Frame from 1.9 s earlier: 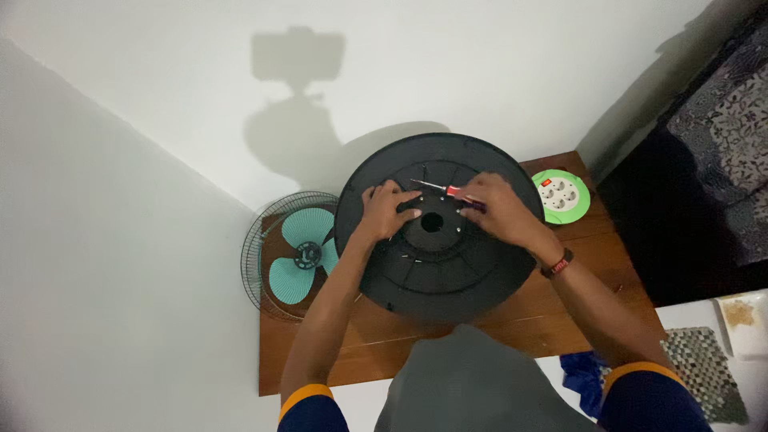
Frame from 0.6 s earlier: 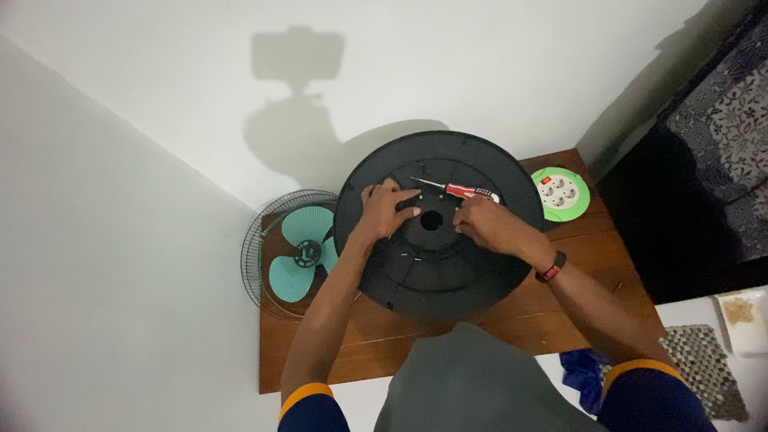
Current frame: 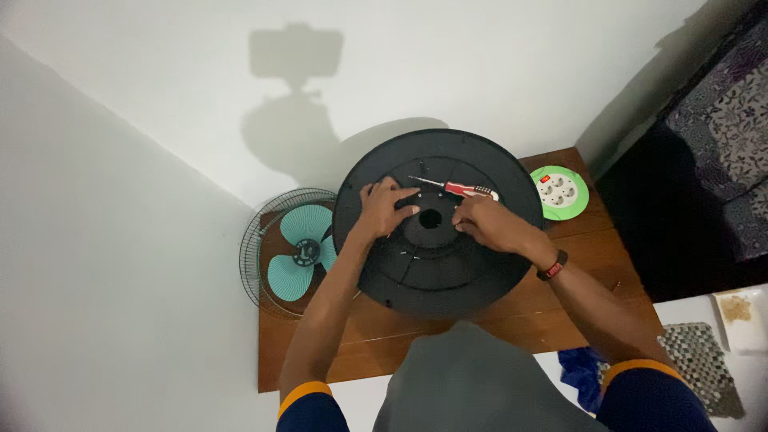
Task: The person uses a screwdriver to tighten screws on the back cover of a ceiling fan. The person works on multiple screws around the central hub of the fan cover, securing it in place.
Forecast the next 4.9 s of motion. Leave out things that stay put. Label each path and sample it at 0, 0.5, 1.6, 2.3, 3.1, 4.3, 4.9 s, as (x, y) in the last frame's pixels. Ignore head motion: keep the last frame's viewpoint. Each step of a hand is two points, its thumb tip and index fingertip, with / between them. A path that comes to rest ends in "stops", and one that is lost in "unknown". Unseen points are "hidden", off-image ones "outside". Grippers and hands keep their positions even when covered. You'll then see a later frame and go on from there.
red and white screwdriver: (456, 188) (456, 188) (454, 188) (474, 175) (492, 206) (496, 211) (496, 216)
small silver screw: (456, 227) (447, 251) (410, 257) stops
left hand: (417, 211)/(417, 193) (418, 210)/(417, 193) (416, 210)/(416, 192) (416, 209)/(417, 191) (417, 211)/(419, 191) (420, 203)/(434, 189) (429, 207)/(442, 189)
right hand: (458, 229)/(457, 225) (454, 253)/(446, 247) (469, 203)/(463, 186) (488, 170)/(497, 158) (478, 163)/(476, 175) (480, 167)/(480, 182) (479, 174)/(478, 187)

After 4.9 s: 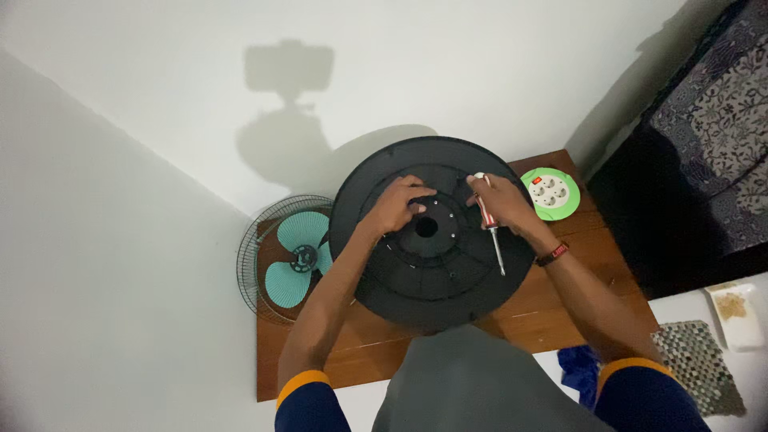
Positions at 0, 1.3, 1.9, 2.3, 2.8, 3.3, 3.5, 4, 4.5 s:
red and white screwdriver: (488, 217) (491, 225) (484, 198) (476, 201) (470, 203) (467, 202) stops
left hand: (423, 210)/(435, 193) (382, 195)/(382, 193) (384, 198)/(385, 196) stops
right hand: (471, 177)/(470, 190) (475, 183)/(477, 199) (505, 163)/(498, 168) (486, 178)/(484, 173) (474, 183)/(474, 179) (469, 183)/(466, 179) (460, 189)/(458, 183) stops

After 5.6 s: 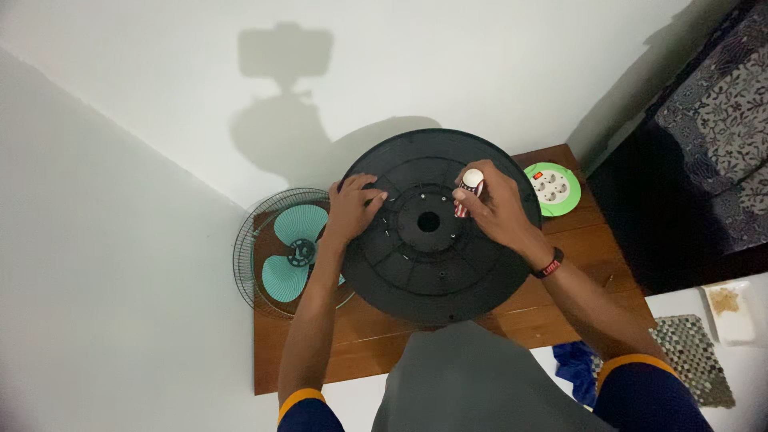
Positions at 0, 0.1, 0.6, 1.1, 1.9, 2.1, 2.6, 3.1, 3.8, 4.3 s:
left hand: (383, 198)/(382, 196) (383, 199)/(383, 196) (383, 199)/(383, 196) (384, 198)/(384, 195) (392, 208)/(383, 195) stops
right hand: (457, 190)/(462, 180) (457, 190)/(462, 180) (456, 194)/(456, 184) (442, 206)/(439, 184) (443, 208)/(440, 182) (446, 209)/(434, 182) (444, 211)/(430, 182) (442, 209)/(433, 179) (444, 202)/(436, 173) (445, 203)/(437, 169)

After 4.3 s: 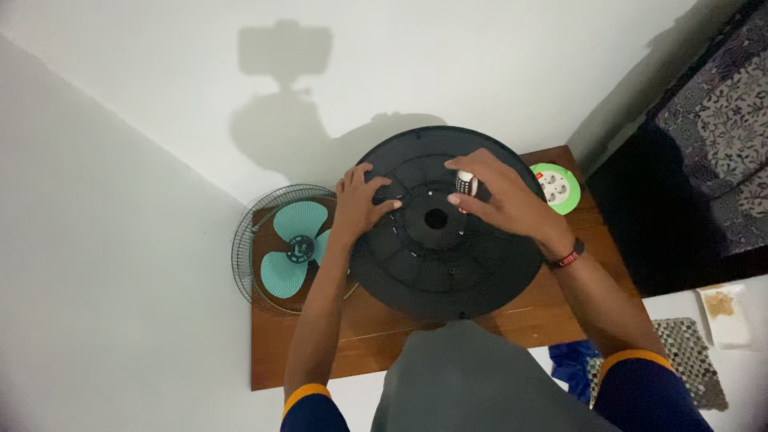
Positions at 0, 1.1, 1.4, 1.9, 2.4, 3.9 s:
left hand: (399, 207)/(386, 184) (397, 209)/(370, 172) stops
right hand: (454, 201)/(446, 166) (463, 197)/(449, 160) (459, 199)/(450, 164) (459, 192)/(449, 162) (469, 190)/(458, 164) (467, 194)/(458, 170)

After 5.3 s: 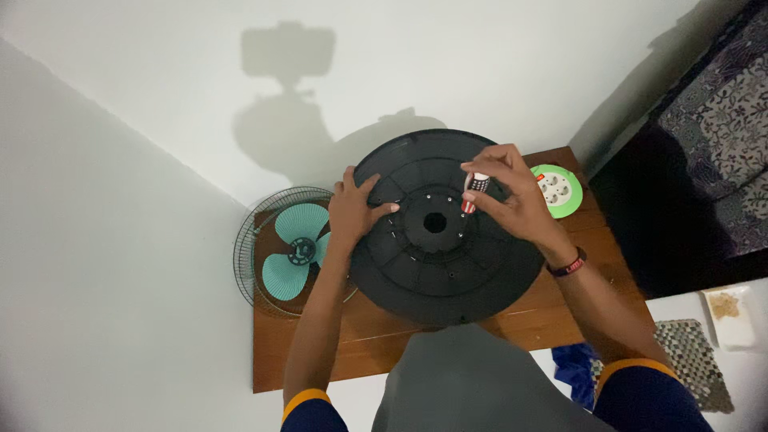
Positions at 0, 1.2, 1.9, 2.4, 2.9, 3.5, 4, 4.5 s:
red and white screwdriver: (472, 198) (476, 196) (474, 200) (474, 193) (480, 187) (460, 179) (458, 187) (458, 189)
right hand: (468, 195)/(465, 169) (480, 188)/(476, 165) (475, 188)/(471, 169) (476, 189)/(470, 159) (488, 175)/(497, 145) (479, 183)/(496, 174) (474, 200)/(482, 187) (470, 206)/(471, 193)

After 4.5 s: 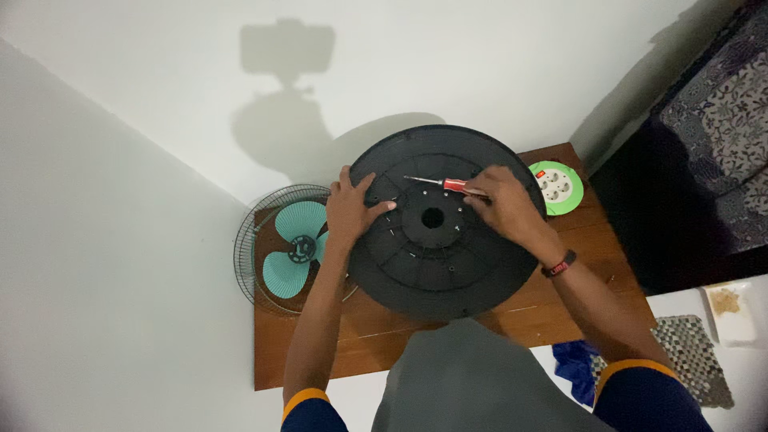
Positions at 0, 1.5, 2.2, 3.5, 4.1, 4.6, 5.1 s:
small silver screw: (457, 228) (456, 250) stops
left hand: (396, 208)/(371, 175) (393, 207)/(368, 174) (394, 207)/(369, 175) (442, 245)/(427, 204) (457, 253)/(447, 233) (438, 258)/(435, 242) (430, 268)/(423, 229)
right hand: (467, 201)/(468, 189) (456, 256)/(454, 249) (471, 199)/(467, 179) (478, 200)/(471, 176) (478, 203)/(471, 178) (475, 206)/(473, 180) (475, 211)/(475, 193)

